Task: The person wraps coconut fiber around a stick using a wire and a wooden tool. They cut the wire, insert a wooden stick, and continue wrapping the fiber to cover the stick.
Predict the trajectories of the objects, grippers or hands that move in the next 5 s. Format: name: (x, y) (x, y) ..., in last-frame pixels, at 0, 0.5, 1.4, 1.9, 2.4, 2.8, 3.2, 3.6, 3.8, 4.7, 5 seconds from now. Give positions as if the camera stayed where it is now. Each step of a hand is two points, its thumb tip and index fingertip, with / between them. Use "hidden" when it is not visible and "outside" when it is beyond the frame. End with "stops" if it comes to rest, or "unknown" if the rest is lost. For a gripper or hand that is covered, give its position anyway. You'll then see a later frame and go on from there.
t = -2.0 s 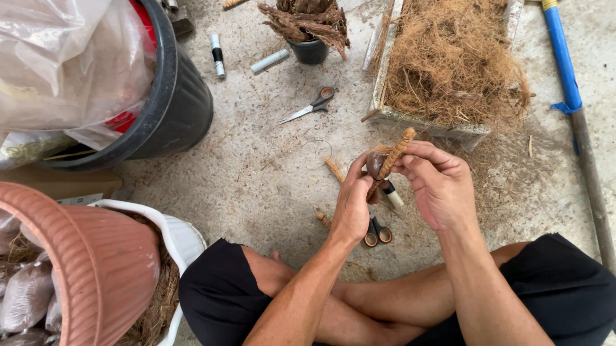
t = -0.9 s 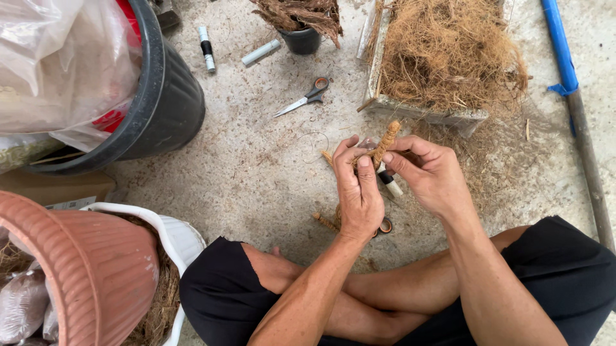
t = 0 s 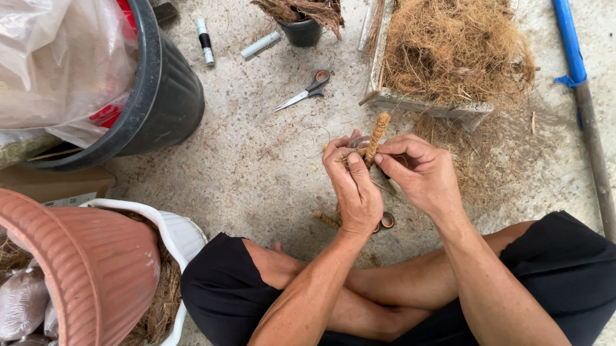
left hand: (355, 158)/(354, 150) (352, 159)/(351, 155) (354, 155)/(351, 150) (361, 156)/(356, 145) (361, 150)/(357, 150) (358, 150)/(359, 142) (358, 153)/(359, 149) (356, 155)/(355, 149) (356, 155)/(355, 146) (355, 147)/(350, 141) (362, 148)/(358, 142)
right hand: (380, 160)/(378, 154) (375, 162)/(377, 155) (373, 160)/(372, 153) (378, 161)/(381, 156) (380, 158)/(380, 152) (375, 160)/(376, 153) (371, 163)/(371, 152) (370, 163)/(370, 150) (371, 165)/(369, 147) (373, 173)/(361, 152) (387, 168)/(382, 151)

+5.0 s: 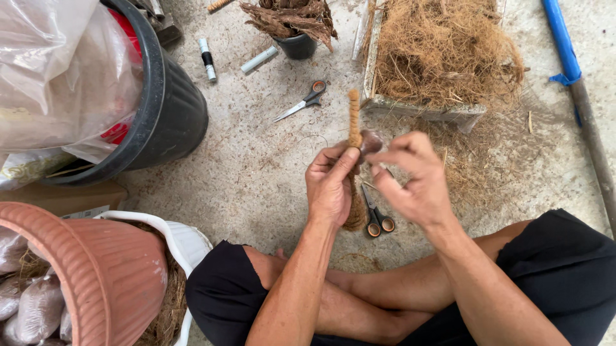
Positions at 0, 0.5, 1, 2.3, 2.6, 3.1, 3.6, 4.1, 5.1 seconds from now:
left hand: (354, 153)/(350, 147) (378, 165)/(378, 159) (373, 160)/(375, 155) (385, 166)/(386, 159) (364, 152)/(366, 147) (345, 147)/(346, 148) (345, 140)/(347, 143) (346, 134)/(349, 136) (347, 133)/(349, 132)
right hand: (376, 171)/(370, 155) (386, 158)/(381, 143) (404, 144)/(396, 122) (389, 153)/(387, 145) (430, 124)/(425, 111) (412, 162)/(416, 150) (474, 36)/outside (456, 20)/outside (428, 22)/(427, 6)

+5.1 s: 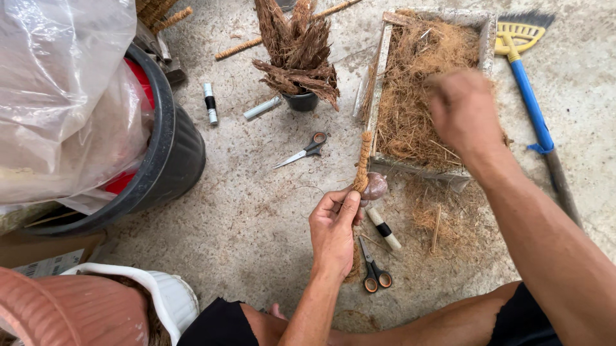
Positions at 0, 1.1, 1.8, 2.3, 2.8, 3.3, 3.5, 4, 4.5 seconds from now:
clump of loose coconut fiber: hidden hidden hidden hidden hidden hidden hidden (442, 108) (464, 103)
left hand: (356, 196)/(357, 195) (351, 193)/(353, 194) (323, 181)/(328, 178) (316, 177)/(322, 175) (321, 176)/(329, 175) (324, 176)/(333, 177) (322, 177)/(328, 175) (327, 181)/(331, 179) (327, 184)/(329, 181)
right hand: (431, 100)/(429, 85) (409, 125)/(408, 98) (295, 81)/(321, 72) (335, 100)/(327, 97) (341, 76)/(341, 52) (341, 69)/(332, 55) (363, 71)/(366, 63) (439, 124)/(439, 117) (500, 118)/(508, 104)

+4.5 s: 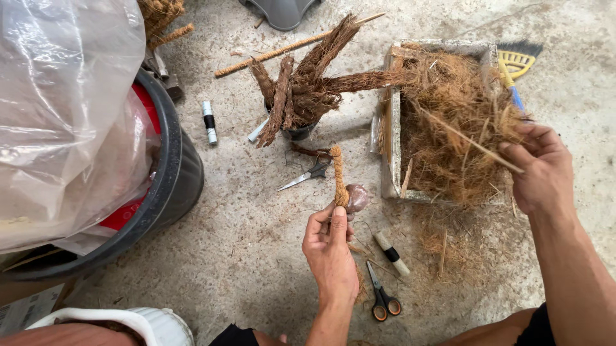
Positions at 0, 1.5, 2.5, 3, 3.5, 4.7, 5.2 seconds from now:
clump of loose coconut fiber: (472, 130) (463, 125) (475, 111) (464, 146) (555, 148) (538, 122) (496, 142)
left hand: (340, 211)/(341, 207) (348, 213)/(349, 210) (331, 216)/(331, 212) (287, 238)/(287, 236) (364, 212)/(364, 212) (371, 218)/(371, 215) (403, 234)/(403, 231)
right hand: (507, 147)/(515, 133) (506, 148)/(497, 120) (483, 138)/(482, 130) (487, 139)/(484, 126) outside (564, 129)/(561, 123) (514, 163)/(518, 151)

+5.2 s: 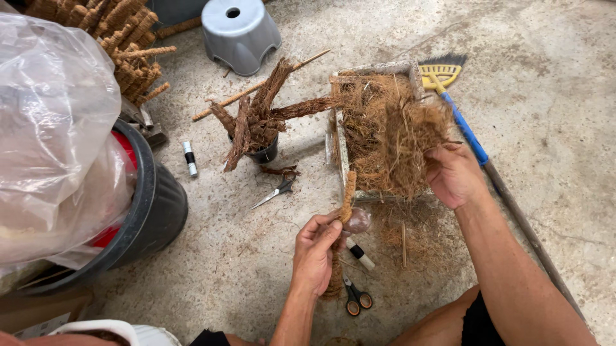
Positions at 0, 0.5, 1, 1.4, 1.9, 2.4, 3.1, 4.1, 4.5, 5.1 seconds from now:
clump of loose coconut fiber: (412, 139) (380, 188) (375, 194) (418, 162) (438, 150) (350, 195) (349, 197) (346, 196) (375, 177) (350, 207)
left hand: (338, 222)/(338, 221) (347, 232)/(347, 229) (337, 229)/(339, 222) (313, 220)/(315, 218) (307, 221)/(309, 213) (341, 230)/(341, 222) (333, 231)/(333, 224) (330, 226)/(331, 220) (321, 221)/(320, 214) (316, 221)/(315, 218)
right hand: (430, 154)/(430, 143) (389, 202)/(379, 190) (383, 202)/(377, 184) (428, 166)/(424, 149) (431, 162)/(439, 142) (360, 207)/(352, 202) (358, 207)/(351, 201) (355, 217)/(343, 197) (376, 192)/(367, 178) (352, 232)/(345, 210)

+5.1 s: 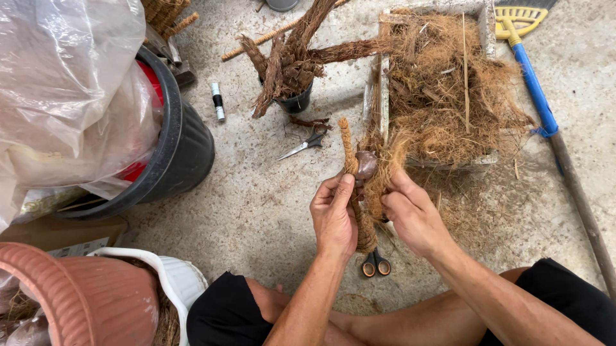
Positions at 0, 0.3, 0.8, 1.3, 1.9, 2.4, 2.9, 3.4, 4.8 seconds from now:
clump of loose coconut fiber: (387, 168) (389, 163) (392, 162) (393, 159) (402, 161) (410, 153) (409, 155) (405, 159) (405, 161)
left hand: (348, 179)/(347, 176) (348, 179)/(349, 177) (355, 183)/(353, 181) (371, 190)/(371, 185) (353, 178)/(353, 177) (357, 179)/(356, 178) (355, 178)/(355, 178) (345, 174)/(349, 173) (361, 185)/(360, 178)
right hand: (385, 195)/(380, 171) (372, 192)/(373, 164) (369, 188)/(381, 154) (379, 184)/(390, 152) (405, 163)/(401, 153) (415, 159)/(418, 141) (392, 173)/(402, 150) (403, 166)/(405, 152) (401, 167)/(420, 166)

